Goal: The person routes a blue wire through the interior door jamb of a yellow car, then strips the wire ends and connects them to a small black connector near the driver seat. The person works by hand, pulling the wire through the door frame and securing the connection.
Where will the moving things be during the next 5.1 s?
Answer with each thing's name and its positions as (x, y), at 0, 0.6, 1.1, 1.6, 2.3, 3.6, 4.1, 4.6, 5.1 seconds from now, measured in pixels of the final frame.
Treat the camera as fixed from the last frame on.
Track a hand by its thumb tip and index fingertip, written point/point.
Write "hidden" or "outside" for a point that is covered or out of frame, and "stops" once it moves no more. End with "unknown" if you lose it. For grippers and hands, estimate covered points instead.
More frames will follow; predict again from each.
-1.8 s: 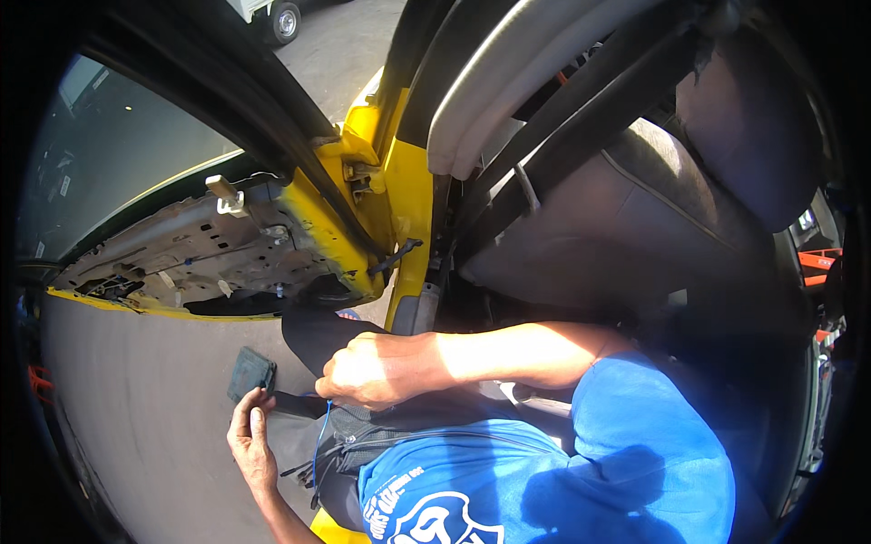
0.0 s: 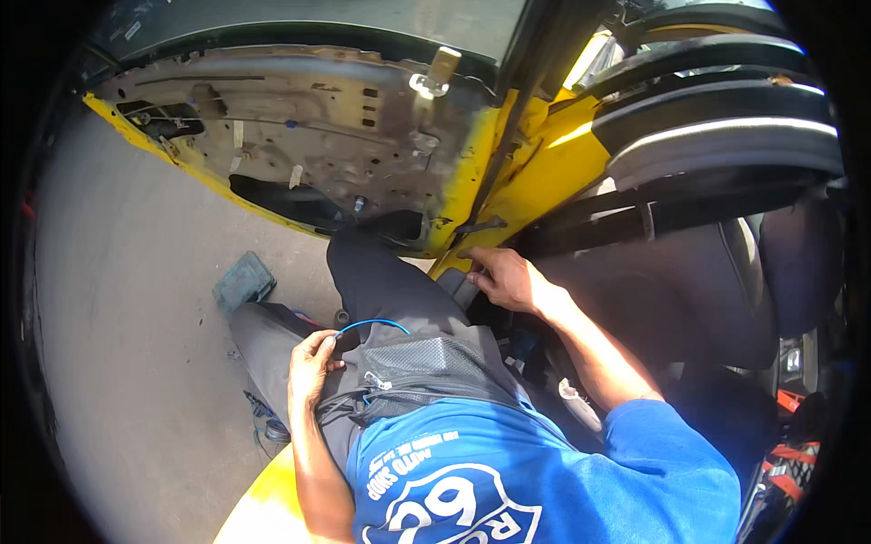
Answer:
blue wire: (370, 322) (350, 322) (343, 331) (343, 332) (356, 334) (347, 329) (333, 330) hidden hidden
left hand: (336, 337)/(343, 333) (327, 339)/(331, 339) (327, 346)/(331, 345) (331, 349)/(335, 346) (337, 346)/(341, 347) (325, 340)/(331, 343) (319, 346)/(321, 345) (319, 347)/(321, 347) (316, 352)/(319, 353)
right hand: (480, 288)/(473, 268) (450, 210)/(454, 183) (438, 250)/(451, 211) (439, 247)/(452, 209) (466, 191)/(483, 145) (460, 241)/(464, 199) (445, 261)/(449, 213) (433, 262)/(448, 208) (420, 269)/(437, 213)

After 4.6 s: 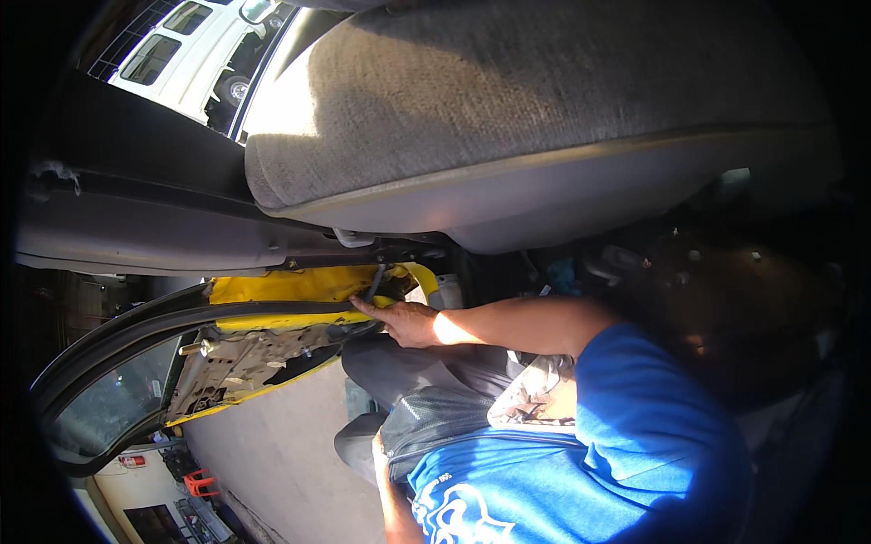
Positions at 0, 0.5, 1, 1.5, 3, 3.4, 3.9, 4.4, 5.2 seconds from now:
blue wire: hidden hidden hidden hidden (415, 397) (417, 397) (364, 426) (359, 447) (347, 443)
yellow car door with bare inner panel: (245, 360) (245, 360) (245, 360) (245, 360) (245, 360) (245, 360) (245, 360) (259, 351) (270, 349)
left hand: (396, 430)/(399, 427) (395, 435)/(399, 433) (393, 435)/(397, 434) (402, 428)/(407, 427) (406, 416)/(413, 414) (408, 416)/(415, 415) (367, 435)/(368, 430) (175, 405)/(192, 404) (176, 406)/(192, 401)
right hand: (390, 331)/(352, 295) (390, 341)/(355, 301) (389, 342)/(353, 301) (390, 331)/(357, 291) (389, 298)/(366, 261) (385, 319)/(359, 289) (368, 412)/(343, 392) (378, 434)/(385, 422) (361, 442)/(365, 432)

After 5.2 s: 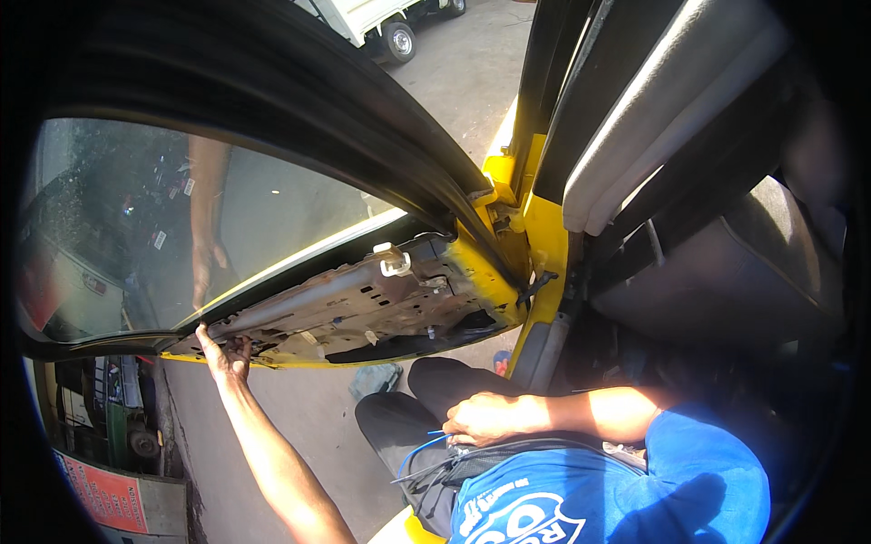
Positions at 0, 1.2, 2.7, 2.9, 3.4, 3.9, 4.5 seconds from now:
blue wire: (427, 443) (468, 462) (467, 463) (467, 465) (474, 448) (482, 430) (479, 429)
yellow car door with bare inner panel: (347, 306) (366, 292) (370, 295) (369, 291) (350, 309) stops
left hand: (198, 317)/(217, 319) (202, 307)/(224, 311) (202, 305)/(230, 306) (203, 306)/(228, 309) (478, 407)/(467, 389) (482, 441)/(476, 431) (477, 439)/(473, 433)
right hand: (450, 446)/(450, 436) (498, 442)/(500, 434) (498, 438)/(500, 430) (498, 441)/(501, 432) (500, 438)/(495, 430) (488, 428)/(484, 418) (478, 420)/(473, 415)

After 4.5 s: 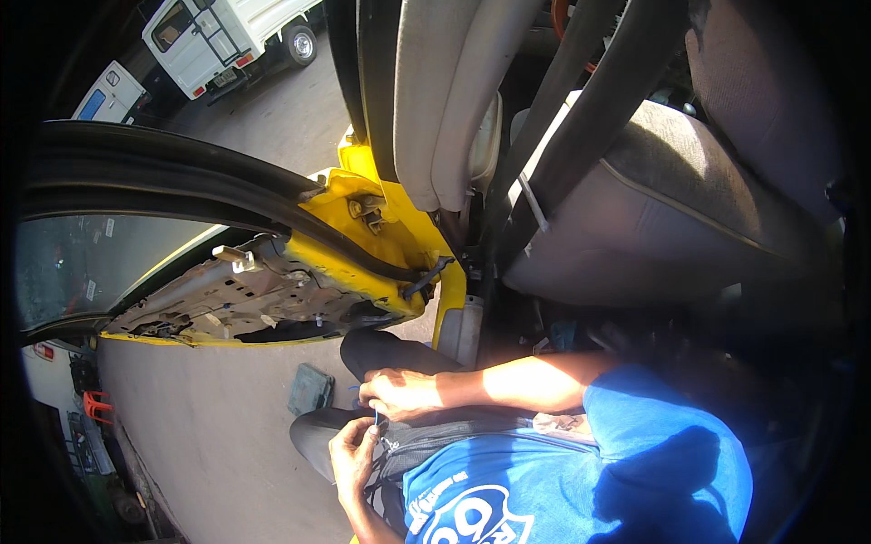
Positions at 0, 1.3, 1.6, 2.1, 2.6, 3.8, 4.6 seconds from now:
blue wire: (377, 418) (439, 285) (409, 280) (382, 431) (398, 421) (390, 425) hidden
left hand: (376, 428)/(374, 422) (427, 324)/(423, 314) (411, 291)/(410, 277) (417, 240)/(407, 221) (423, 244)/(418, 226) (430, 216)/(444, 218) (395, 213)/(420, 214)
right hand: (371, 408)/(368, 403) (426, 309)/(429, 303) (467, 242)/(465, 210) (481, 225)/(471, 181) (488, 228)/(484, 202) (496, 235)/(487, 224) (459, 240)/(454, 233)

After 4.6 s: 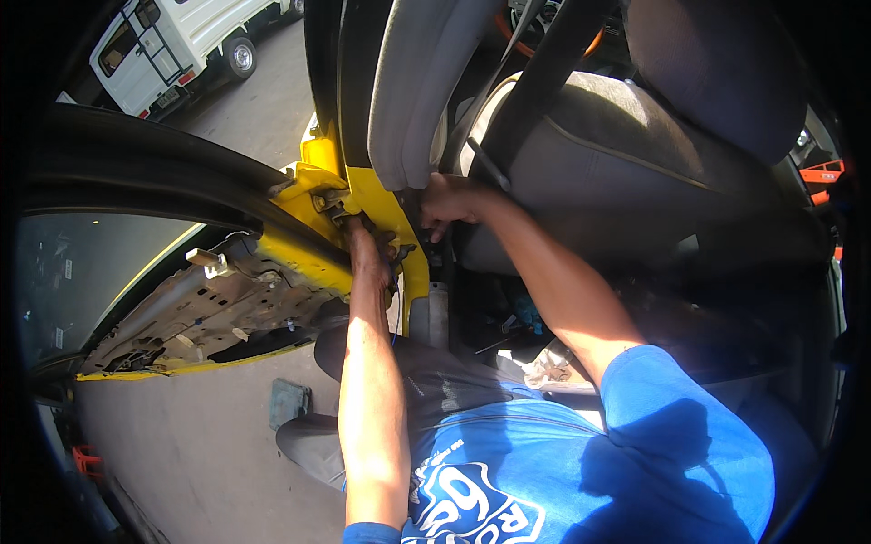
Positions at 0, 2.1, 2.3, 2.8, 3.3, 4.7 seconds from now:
blue wire: hidden (375, 412) (381, 403) (364, 400) (346, 334) outside
left hand: (353, 209)/(376, 207) (395, 209)/(390, 201) (398, 208)/(399, 203) (396, 282)/(389, 281) (326, 439)/(325, 432) outside
right hand: (419, 224)/(413, 220) (440, 219)/(431, 209) (445, 214)/(433, 198) (444, 176)/(441, 164) (547, 294)/(538, 289) outside/(306, 514)

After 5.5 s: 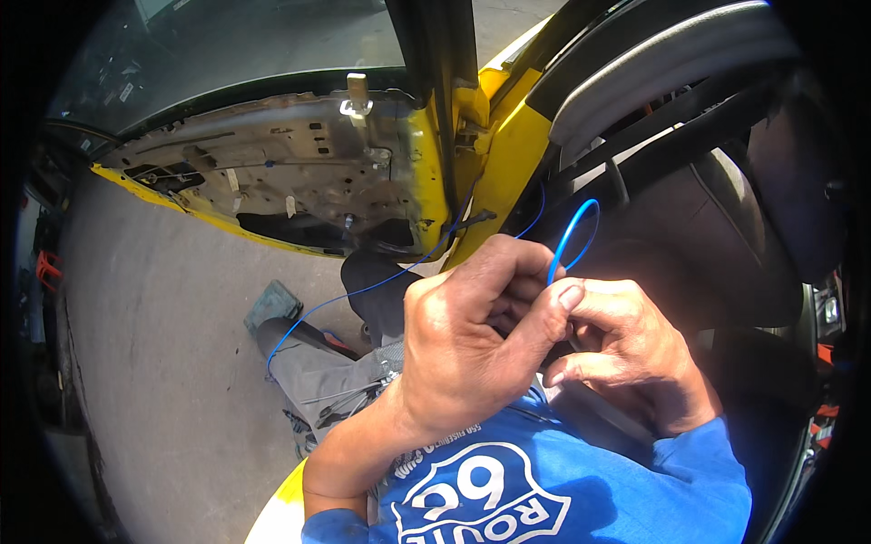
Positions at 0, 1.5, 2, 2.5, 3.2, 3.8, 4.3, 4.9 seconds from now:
blue wire: (569, 231) (540, 322) (519, 321) (545, 244) (518, 278) (534, 289) (530, 299) (592, 246)
left hand: (563, 291)/(547, 274) (501, 346)/(500, 356) (483, 324)/(488, 317) (507, 267)/(511, 258) (575, 304)/(566, 289) (594, 278)/(579, 280) (578, 285)/(576, 262) (581, 258)/(582, 238)
right hand: (553, 357)/(547, 314) (575, 300)/(571, 298) (550, 335)/(547, 301) (580, 265)/(578, 251) (544, 209)/(551, 209) (557, 201)/(561, 197) (553, 190)/(562, 187) (563, 219)/(561, 193)

